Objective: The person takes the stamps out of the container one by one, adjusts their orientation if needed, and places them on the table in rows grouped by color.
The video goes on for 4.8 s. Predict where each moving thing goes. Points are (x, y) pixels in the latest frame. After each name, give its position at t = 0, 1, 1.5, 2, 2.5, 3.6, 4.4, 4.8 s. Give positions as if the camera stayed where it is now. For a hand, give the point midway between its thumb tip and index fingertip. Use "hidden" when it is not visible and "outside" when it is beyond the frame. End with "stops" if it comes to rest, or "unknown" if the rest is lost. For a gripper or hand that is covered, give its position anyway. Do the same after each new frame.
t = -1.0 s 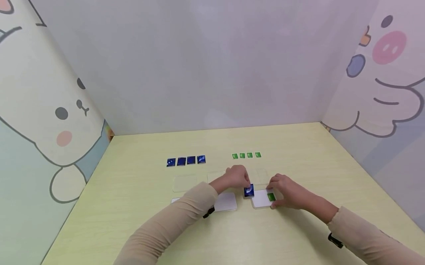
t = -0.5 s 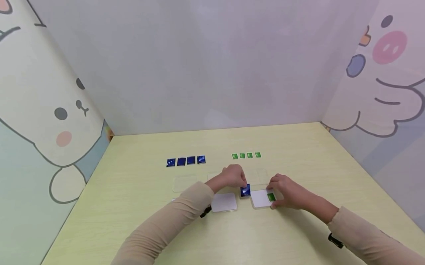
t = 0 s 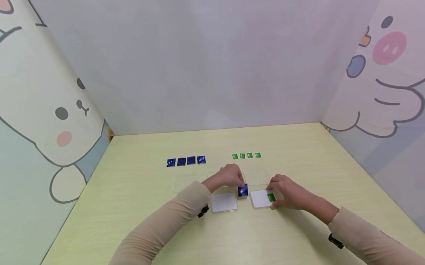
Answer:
blue square stamp: (243, 191) (233, 193) (226, 191) (221, 191) (215, 191) (202, 188) (190, 185) (187, 184)
left hand: (245, 189) (234, 191) (227, 189) (221, 189) (216, 189) (201, 186) (189, 184) (184, 183)

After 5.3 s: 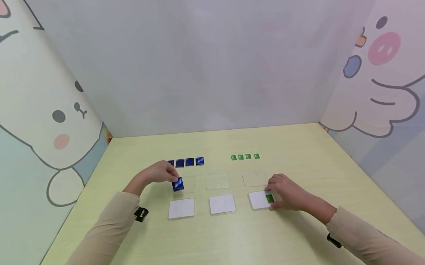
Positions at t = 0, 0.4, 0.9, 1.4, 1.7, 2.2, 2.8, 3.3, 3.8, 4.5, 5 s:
blue square stamp: (178, 185) (172, 184) (168, 183) (166, 181) (164, 177) (161, 174) (159, 171) (159, 168) stops
left hand: (176, 183) (169, 182) (165, 182) (163, 179) (161, 176) (158, 173) (156, 169) (157, 166) (156, 163) stops

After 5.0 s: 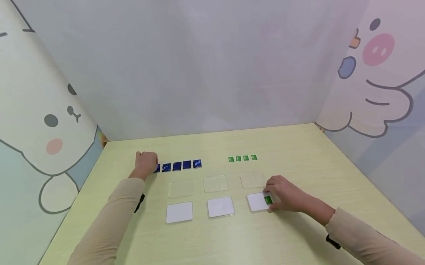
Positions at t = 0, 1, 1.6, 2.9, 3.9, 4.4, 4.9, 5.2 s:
left hand: (153, 165) (154, 165) (154, 165) (175, 164) (189, 167) (199, 169) (210, 174) (215, 175)

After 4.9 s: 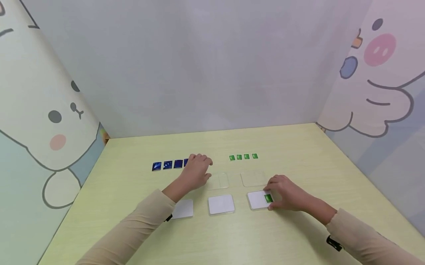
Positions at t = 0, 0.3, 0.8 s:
left hand: (211, 172) (216, 173) (226, 175)

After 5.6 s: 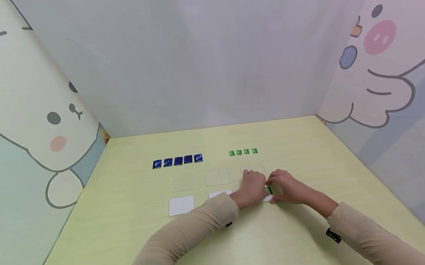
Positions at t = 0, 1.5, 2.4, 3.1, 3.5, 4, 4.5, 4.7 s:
small green stamp: (268, 190) (268, 189) (265, 189) (263, 188) (262, 189) (257, 186) (255, 186) (252, 184)
left hand: (268, 192) (269, 192) (265, 191) (261, 188) (260, 188) (256, 186) (253, 185) (250, 184)

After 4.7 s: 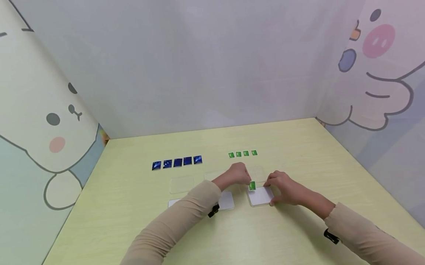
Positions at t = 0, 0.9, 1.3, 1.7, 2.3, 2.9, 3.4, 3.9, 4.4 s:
small green stamp: (252, 186) (246, 184) (244, 184) (240, 181) (238, 176) (234, 167) (230, 164) (226, 161) (225, 159)
left hand: (250, 186) (245, 184) (244, 183) (240, 180) (237, 175) (234, 166) (227, 165) (223, 162) (220, 159)

